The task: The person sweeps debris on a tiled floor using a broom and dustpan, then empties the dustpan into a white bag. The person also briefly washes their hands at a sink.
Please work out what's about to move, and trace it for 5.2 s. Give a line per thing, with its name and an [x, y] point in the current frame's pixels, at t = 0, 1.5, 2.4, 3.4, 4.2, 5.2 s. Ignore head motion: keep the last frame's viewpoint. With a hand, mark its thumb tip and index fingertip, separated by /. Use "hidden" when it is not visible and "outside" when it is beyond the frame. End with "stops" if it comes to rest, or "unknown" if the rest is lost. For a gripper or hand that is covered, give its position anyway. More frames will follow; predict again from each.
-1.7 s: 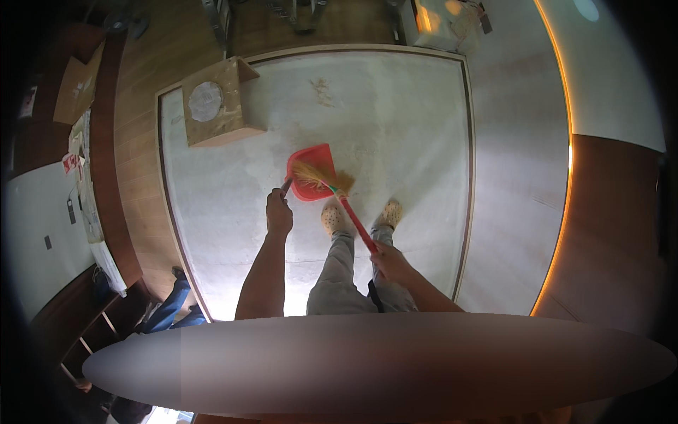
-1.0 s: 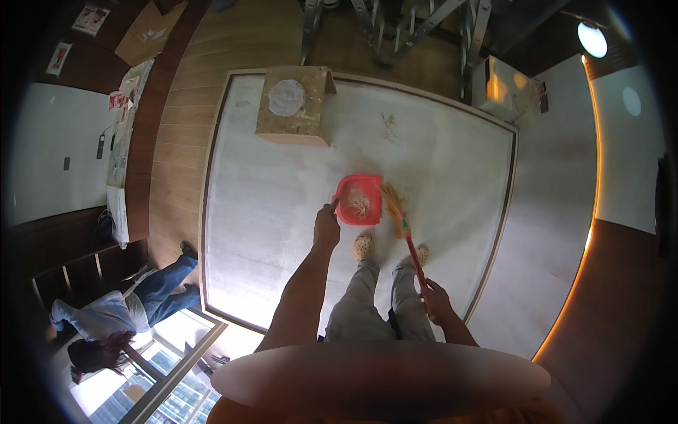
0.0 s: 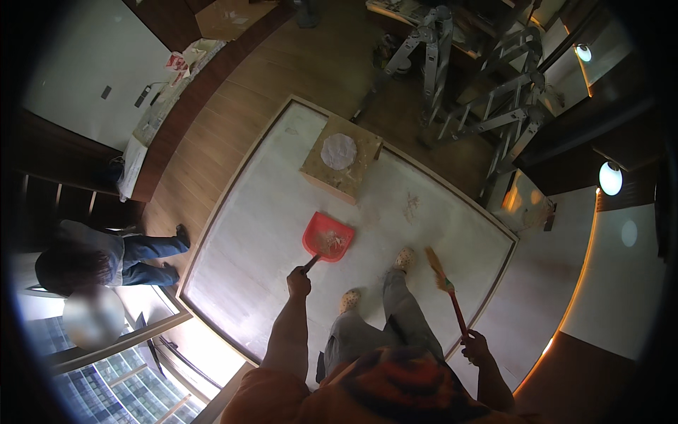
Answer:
straw broom with red handle: [453, 298] [394, 63] [412, 60] [401, 61] [403, 49] [317, 43]
aluminium folding ladder: [471, 95] [471, 95] [468, 78] [463, 68] [443, 85] [381, 51]
left hand: [305, 273]/[303, 267] [420, 76]/[414, 77] [403, 49]/[398, 58] [400, 40]/[389, 41] [413, 49]/[409, 45] [298, 21]/[301, 21]
right hand: [464, 338]/[468, 330] [525, 129]/[521, 122] [530, 112]/[531, 114] [514, 99]/[517, 94] [525, 109]/[523, 119] [441, 57]/[447, 65]

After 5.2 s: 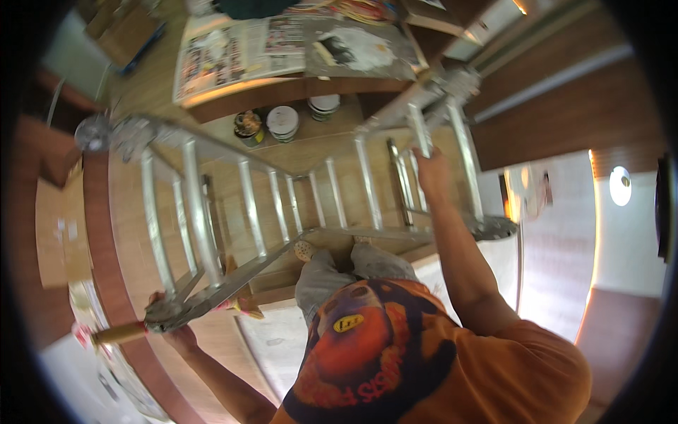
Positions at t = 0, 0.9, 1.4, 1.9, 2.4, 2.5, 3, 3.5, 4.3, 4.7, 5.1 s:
straw broom with red handle: [219, 307] [493, 255] [604, 196] [526, 288] [513, 400] [498, 417] outside outside [551, 380] [596, 295] [553, 178]
red dustpan with long black handle: [407, 375] [407, 375] [407, 375] [407, 375] [407, 375] [407, 375] [409, 370] [401, 370] [468, 354] [506, 267] [467, 173]
aluminium folding ladder: [302, 201] [439, 180] stops
right hand: [419, 147]/[428, 151] [568, 342]/[553, 349] [608, 234]/[593, 188] [520, 289]/[519, 282] [487, 396]/[484, 397] [471, 414]/[469, 414] outside outside [522, 404]/[523, 406] [569, 333]/[567, 338] [544, 213]/[543, 225]

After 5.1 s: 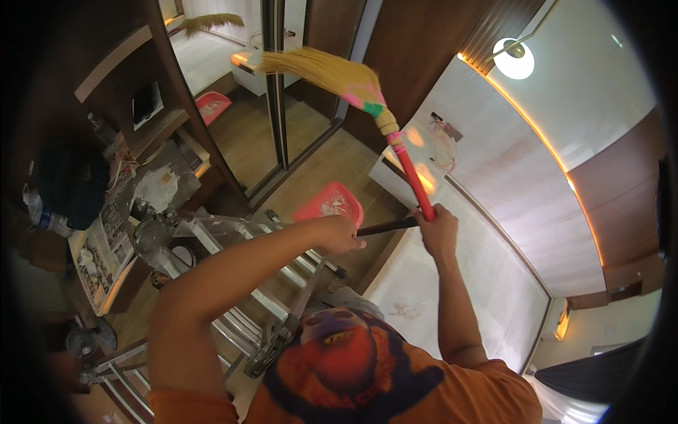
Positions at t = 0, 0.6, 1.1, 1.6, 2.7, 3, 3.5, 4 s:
straw broom with red handle: [403, 157] [365, 186] [365, 168] [315, 184] [346, 159] [349, 147] [345, 148] [344, 155]
red dustpan with long black handle: [333, 208] [317, 221] [320, 226] [334, 232] [309, 216] [307, 215] [300, 208] [306, 203]
left hand: [365, 246]/[347, 247] [361, 225]/[360, 229] [351, 235]/[349, 238] [364, 241]/[362, 246] [311, 219]/[311, 222] [304, 217]/[304, 221] [312, 202]/[313, 205] [306, 199]/[306, 202]
right hand: [417, 210]/[428, 221] [378, 227]/[381, 226] [393, 198]/[388, 188] [342, 182]/[330, 178] [341, 173]/[347, 167] [341, 157]/[350, 156] [339, 157]/[346, 155] [347, 170]/[352, 165]

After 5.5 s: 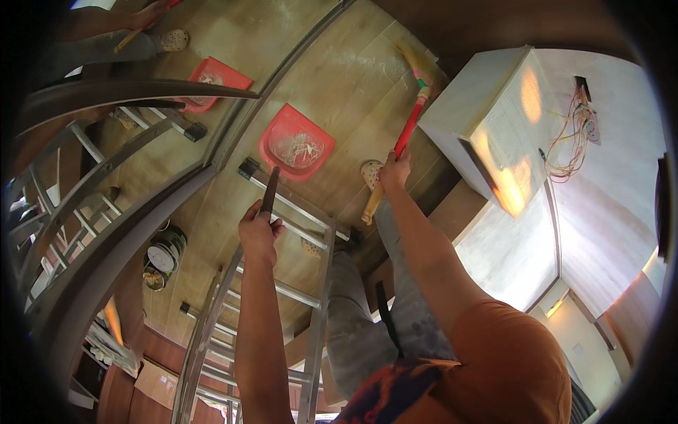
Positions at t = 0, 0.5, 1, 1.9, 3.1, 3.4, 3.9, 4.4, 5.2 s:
straw broom with red handle: [414, 117] [427, 155] [378, 128] [371, 150] [364, 77] [380, 120] [395, 119] [360, 150] [345, 186]
left hand: [266, 214]/[261, 203] [277, 231]/[272, 215] [265, 214]/[262, 199] [265, 212]/[264, 197] [253, 200]/[251, 185] [254, 199]/[253, 186] [256, 198]/[254, 186] [256, 196]/[254, 183] [274, 206]/[270, 194]
right hand: [393, 150]/[405, 142] [412, 160]/[420, 161] [360, 147]/[360, 147] [352, 171]/[349, 170] [362, 99]/[370, 92] [391, 166]/[400, 142] [410, 173]/[417, 147] [367, 188]/[372, 174] [353, 228]/[351, 213]

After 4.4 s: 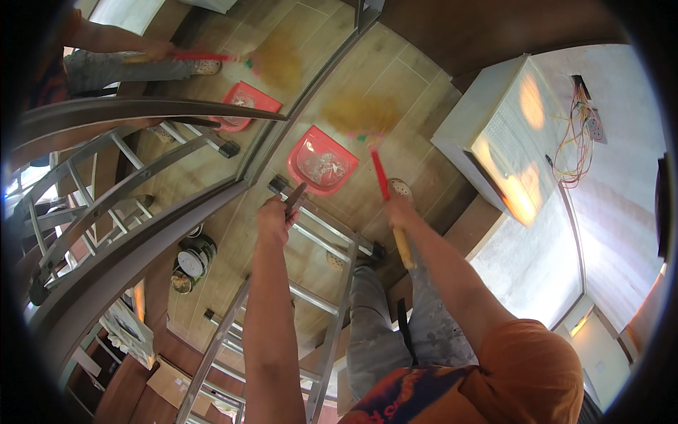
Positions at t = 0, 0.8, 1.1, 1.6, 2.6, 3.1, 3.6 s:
straw broom with red handle: [378, 167] [364, 200] [409, 183] [398, 194] [419, 168] [359, 159] [434, 248]
red dustpan with long black handle: [322, 162] [319, 170] [317, 169] [314, 174] [284, 290] [238, 412] outside
left hand: [282, 205]/[281, 195] [298, 215]/[295, 205] [302, 228]/[296, 215] [304, 228]/[296, 217] [305, 415]/[297, 393] outside unknown
right hand: [385, 202]/[390, 190] [370, 238]/[370, 225] [407, 226]/[406, 213] [406, 243]/[405, 234] [450, 219]/[442, 207] [385, 193]/[381, 179] [434, 242]/[415, 230]

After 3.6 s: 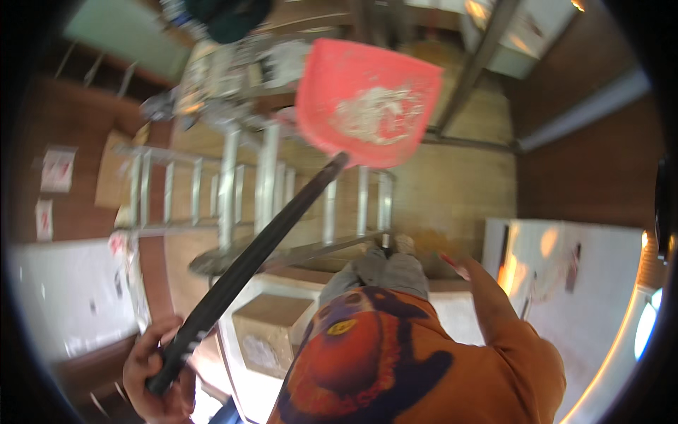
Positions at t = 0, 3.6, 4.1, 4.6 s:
straw broom with red handle: [447, 261] hidden hidden [57, 213]
red dustpan with long black handle: [366, 108] [129, 269] [118, 264] [108, 241]
left hand: [149, 348]/[172, 308] [129, 288]/[130, 289] [116, 289]/[119, 288] [108, 260]/[109, 260]

